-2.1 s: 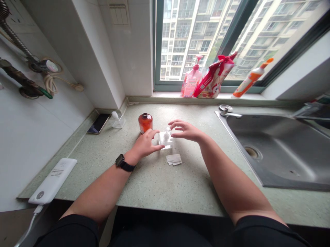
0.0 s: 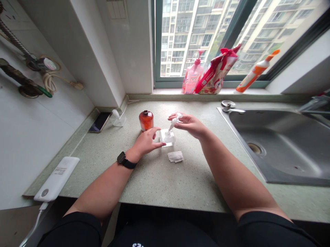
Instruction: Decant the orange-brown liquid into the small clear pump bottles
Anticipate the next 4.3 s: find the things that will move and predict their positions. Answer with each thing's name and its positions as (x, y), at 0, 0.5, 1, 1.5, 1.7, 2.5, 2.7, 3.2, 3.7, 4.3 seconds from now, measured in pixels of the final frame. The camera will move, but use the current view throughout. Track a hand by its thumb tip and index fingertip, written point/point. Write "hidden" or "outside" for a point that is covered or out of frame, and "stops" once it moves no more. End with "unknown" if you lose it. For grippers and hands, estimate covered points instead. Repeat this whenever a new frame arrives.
white pump head with tube: (175, 121) (176, 122) (184, 126) (200, 121) (204, 125) (202, 130) stops
left hand: (166, 144)/(161, 131) (166, 145)/(161, 131) (165, 144)/(161, 131) (165, 144)/(161, 132) (165, 144)/(161, 131) (164, 143)/(161, 132) (165, 143)/(161, 131) (165, 144)/(161, 131) (165, 144)/(160, 130) (151, 127)/(142, 116)
right hand: (173, 126)/(168, 122) (174, 126)/(172, 120) (185, 131)/(183, 127) (201, 126)/(199, 123) (208, 130)/(205, 127) (205, 136)/(201, 131) (205, 135)/(201, 127) (187, 134)/(184, 124) (173, 147)/(170, 136) (173, 142)/(170, 133)

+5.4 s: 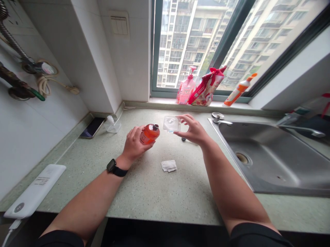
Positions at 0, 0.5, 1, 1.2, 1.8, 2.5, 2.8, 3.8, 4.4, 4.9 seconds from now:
right hand: (174, 133)/(175, 118) (173, 136)/(171, 123) (173, 136)/(170, 123) (173, 136)/(169, 122) (174, 134)/(169, 119) stops

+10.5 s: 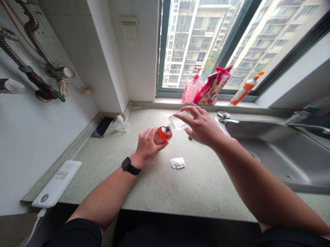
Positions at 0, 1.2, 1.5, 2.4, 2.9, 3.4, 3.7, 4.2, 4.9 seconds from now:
small clear square bottle: (179, 121) (178, 120) (178, 121) (175, 120) (174, 120) (172, 120) (171, 119) (168, 118) (163, 116)
right hand: (187, 126)/(173, 116) (187, 126)/(171, 116) (188, 126)/(171, 117) (185, 125)/(169, 112) (186, 125)/(170, 114) (179, 128)/(167, 109) (174, 129)/(166, 108) (174, 127)/(163, 110) (172, 126)/(159, 112)

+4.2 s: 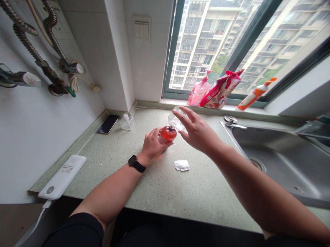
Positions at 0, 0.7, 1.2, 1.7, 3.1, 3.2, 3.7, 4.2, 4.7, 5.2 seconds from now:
orange-brown bottle: (167, 134) (166, 134) (166, 134) (166, 133) (167, 135) (166, 135) (167, 134) (160, 132) (158, 130) (158, 130)
small clear square bottle: (176, 119) (172, 117) (170, 117) (170, 117) (181, 119) (181, 120) (184, 124) (184, 134) (184, 139) (177, 144)
left hand: (174, 144)/(164, 130) (171, 141)/(164, 130) (171, 141)/(164, 129) (171, 141)/(163, 129) (172, 142)/(165, 129) (172, 142)/(165, 129) (171, 143)/(165, 129) (165, 138)/(157, 126) (160, 131)/(155, 122) (178, 153)/(174, 136)
right hand: (181, 129)/(172, 111) (179, 128)/(167, 112) (179, 127)/(165, 113) (178, 127)/(163, 113) (182, 131)/(179, 112) (183, 132)/(180, 113) (182, 135)/(184, 116) (187, 137)/(189, 130) (189, 140)/(185, 135) (183, 148)/(179, 137)

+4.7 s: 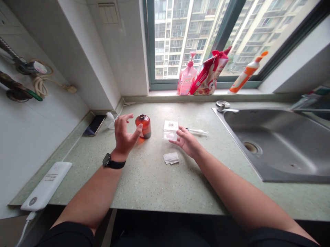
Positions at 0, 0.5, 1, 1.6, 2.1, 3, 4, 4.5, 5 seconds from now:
small clear square bottle: (171, 131) (163, 138) (157, 128) (153, 125) (149, 123) (155, 128) (165, 140) (165, 141) (163, 139)
white pump head with tube: (198, 131) (198, 131) (198, 131) (198, 131) (198, 131) (198, 131) (201, 131) (188, 129) (184, 131)
folded white tissue: (171, 158) (171, 158) (171, 159) (171, 137) (155, 145) (162, 162) (162, 156) stops
left hand: (142, 127)/(135, 118) (164, 147)/(159, 129) (158, 136)/(150, 122) (154, 132)/(145, 120) (152, 131)/(142, 118) (156, 137)/(148, 121) (166, 147)/(161, 132) stops
right hand: (175, 131)/(173, 127) (169, 141)/(165, 130) (174, 155)/(172, 155) (173, 138)/(172, 138) (159, 144)/(157, 146) (160, 158)/(159, 158) (203, 134)/(203, 133) (189, 131)/(191, 130) (188, 133)/(190, 133)

